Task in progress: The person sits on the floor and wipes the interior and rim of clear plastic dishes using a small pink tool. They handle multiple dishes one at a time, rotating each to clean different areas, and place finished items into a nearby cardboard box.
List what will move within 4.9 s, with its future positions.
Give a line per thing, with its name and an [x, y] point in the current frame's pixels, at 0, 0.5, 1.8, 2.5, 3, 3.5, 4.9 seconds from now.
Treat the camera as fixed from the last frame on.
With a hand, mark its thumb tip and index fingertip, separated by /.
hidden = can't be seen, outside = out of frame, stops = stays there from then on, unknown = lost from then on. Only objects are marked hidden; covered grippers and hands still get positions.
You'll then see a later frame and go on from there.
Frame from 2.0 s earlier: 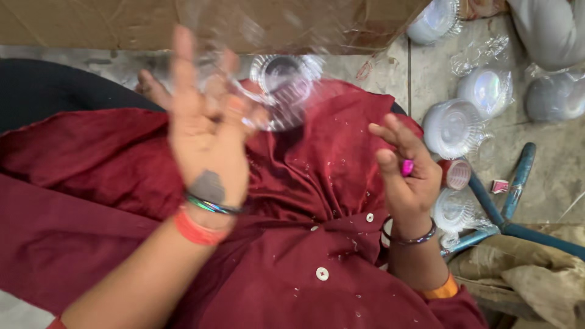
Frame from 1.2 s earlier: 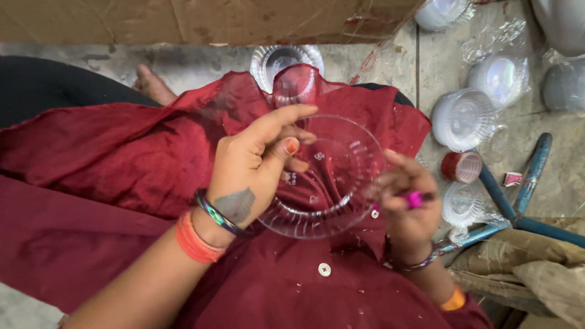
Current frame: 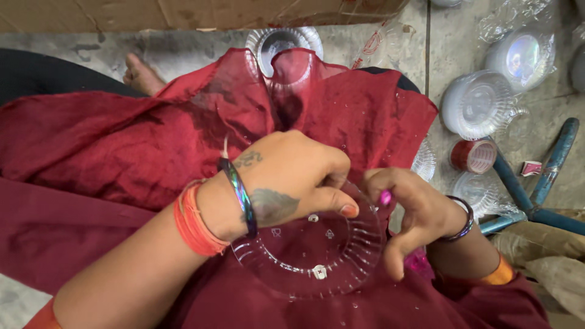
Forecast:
clear ribbed plastic plate: [307, 238] [312, 247] [301, 244] [296, 248] [286, 273] [284, 262] [280, 240]
small pink-handled knife: [385, 197] [373, 205] [377, 230] [364, 212] [362, 241] [356, 226] [355, 214]
left hand: [353, 212]/[325, 191] [357, 221]/[343, 201] [341, 210]/[332, 201] [342, 208]/[334, 199] [332, 231]/[321, 221] [322, 215]/[309, 207] [311, 191]/[301, 187]
right hand: [400, 274]/[377, 201] [392, 290]/[362, 200] [365, 283]/[374, 218] [372, 282]/[363, 201] [360, 300]/[361, 232] [355, 305]/[348, 220] [342, 273]/[349, 206]

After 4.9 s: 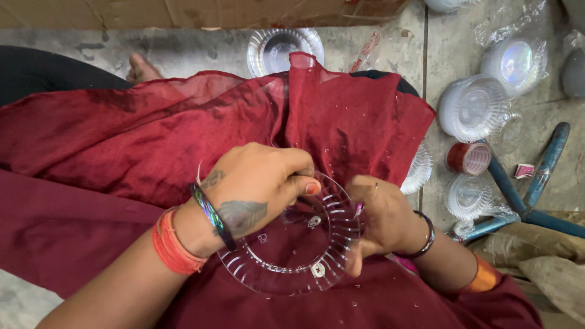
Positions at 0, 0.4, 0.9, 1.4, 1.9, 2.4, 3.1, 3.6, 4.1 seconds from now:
clear ribbed plastic plate: [289, 232] [283, 228] [296, 206] [293, 225] [296, 232] [302, 210] [297, 209] [305, 203] [294, 212]
small pink-handled knife: [358, 209] [353, 235] [373, 188] [359, 216] [365, 228] [372, 213] [359, 178] [362, 174] [353, 210]
left hand: [317, 187]/[308, 183] [308, 180]/[299, 177] [301, 154]/[288, 158] [303, 174]/[290, 173] [303, 181]/[289, 182] [288, 160]/[284, 164] [319, 167]/[311, 164] [330, 166]/[320, 162] [315, 169]/[309, 169]
right hand: [346, 263]/[353, 202] [341, 259]/[355, 223] [377, 248]/[363, 187] [360, 268]/[364, 202] [355, 273]/[367, 211] [363, 246]/[365, 211] [363, 245]/[350, 176] [370, 244]/[354, 171] [350, 245]/[361, 195]

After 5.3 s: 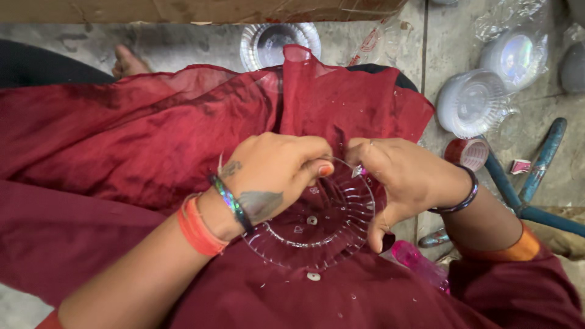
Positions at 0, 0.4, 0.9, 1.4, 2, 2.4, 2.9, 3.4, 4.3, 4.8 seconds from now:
clear ribbed plastic plate: [308, 213] [303, 214] [303, 232] [300, 187] [326, 176] [473, 133] [419, 166] [419, 166] hidden hidden
clear ribbed plastic plate: hidden hidden hidden hidden hidden hidden [281, 52] [271, 77] [277, 37] outside
small pink-handled knife: [360, 171] [365, 195] [365, 213] [352, 241] [408, 197] [505, 185] [459, 178] [467, 177] [344, 93] [368, 14]
left hand: [330, 167]/[324, 167] [324, 165]/[317, 167] [325, 190]/[319, 187] [270, 155]/[278, 143] [282, 143]/[296, 101] [269, 30]/[253, 7] [265, 52]/[244, 50] [253, 103]/[244, 90] outside outside
right hand: [376, 249]/[354, 167] [363, 248]/[366, 180] [362, 267]/[367, 200] [333, 258]/[343, 227] [381, 191]/[400, 146] [493, 167]/[532, 156] [446, 165]/[472, 157] [450, 151]/[472, 132] [315, 76]/[363, 28] outside

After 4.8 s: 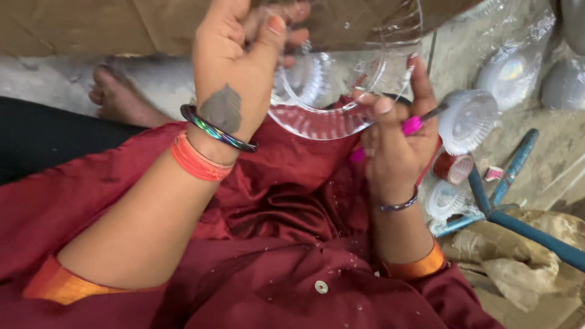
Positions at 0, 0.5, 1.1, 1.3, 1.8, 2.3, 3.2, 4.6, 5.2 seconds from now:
clear ribbed plastic plate: [338, 59] [305, 67] [319, 66] [311, 79] [303, 78] [310, 40] [315, 57] [324, 48] [473, 187]
small pink-handled knife: [411, 125] [401, 113] [403, 99] [382, 98] [372, 113] [408, 99] [382, 100] [358, 117] [474, 227]
left hand: [278, 13]/outside [296, 22]/outside [299, 13]/outside [301, 26]/outside [291, 22]/outside outside [291, 3]/outside [258, 17]/outside [295, 77]/[252, 39]
right hand: [386, 104]/[415, 64] [387, 97]/[385, 69] [388, 139]/[405, 88] [342, 172]/[375, 85] [324, 152]/[356, 98] [422, 104]/[407, 93] [326, 154]/[377, 89] [343, 127]/[357, 86] [479, 207]/[475, 213]

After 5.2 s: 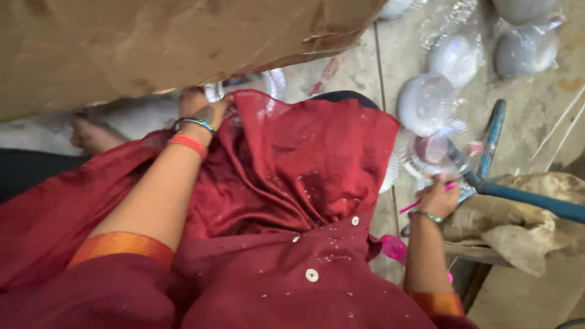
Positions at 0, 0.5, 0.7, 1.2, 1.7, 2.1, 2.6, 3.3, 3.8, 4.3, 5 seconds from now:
clear ribbed plastic plate: [435, 152] [388, 175] [388, 175] hidden hidden hidden hidden hidden hidden hidden hidden
clear ribbed plastic plate: [245, 87] [234, 102] [238, 112] [356, 155] [305, 125] [293, 97] [282, 126] [274, 132] [273, 120] [274, 120] [285, 163]
small pink-handled knife: [446, 187] [407, 195] [396, 190] [424, 185] [361, 167] [365, 144] [366, 131] [346, 144] [341, 145] [345, 129] [359, 161]
left hand: [246, 82]/[205, 58] [210, 97]/[208, 97] [197, 103]/[201, 111] [310, 193]/[305, 161] [275, 103]/[281, 68] [250, 68]/[248, 36] [261, 91]/[274, 55] [258, 95]/[275, 63] [252, 87]/[263, 51] [253, 89]/[265, 52] [255, 131]/[259, 92]
right hand: [445, 168]/[444, 174] [395, 183]/[409, 181] [386, 179]/[393, 172] [418, 178]/[416, 145] [336, 146]/[373, 107] [345, 137]/[375, 97] [353, 191]/[361, 127] [316, 182]/[327, 125] [315, 163]/[325, 119] [317, 190]/[333, 113] [326, 197]/[351, 146]

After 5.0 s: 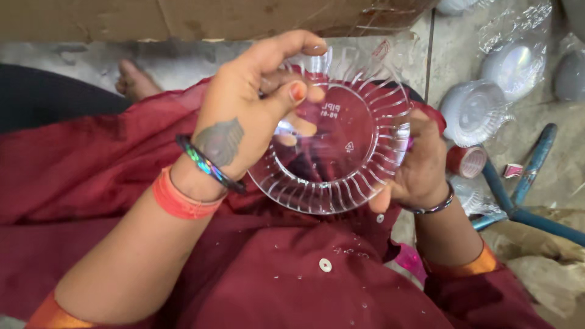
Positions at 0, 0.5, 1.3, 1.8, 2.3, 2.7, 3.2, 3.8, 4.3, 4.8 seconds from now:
clear ribbed plastic plate: [327, 131] [331, 168] [336, 257] [343, 259] [336, 260] [334, 264] [329, 261] [350, 209] [331, 260] [343, 266]
small pink-handled knife: [409, 143] [391, 202] [402, 200] [395, 222] [388, 238] [388, 236] [383, 247] [434, 219] [409, 223] [392, 219]
left hand: [302, 86]/[315, 42] [295, 140]/[294, 97] [374, 214]/[366, 207] [373, 224]/[373, 232] [371, 223]/[371, 231] [367, 230]/[369, 235] [359, 221]/[360, 228] [338, 172]/[350, 167] [360, 210]/[358, 206] [381, 222]/[376, 217]
right hand: [364, 177]/[400, 127] [369, 208]/[376, 172] [403, 207]/[390, 203] [406, 287]/[388, 224] [393, 279]/[402, 226] [391, 285]/[397, 229] [376, 272]/[394, 237] [409, 212]/[415, 188] [403, 265]/[393, 200] [407, 293]/[376, 217]

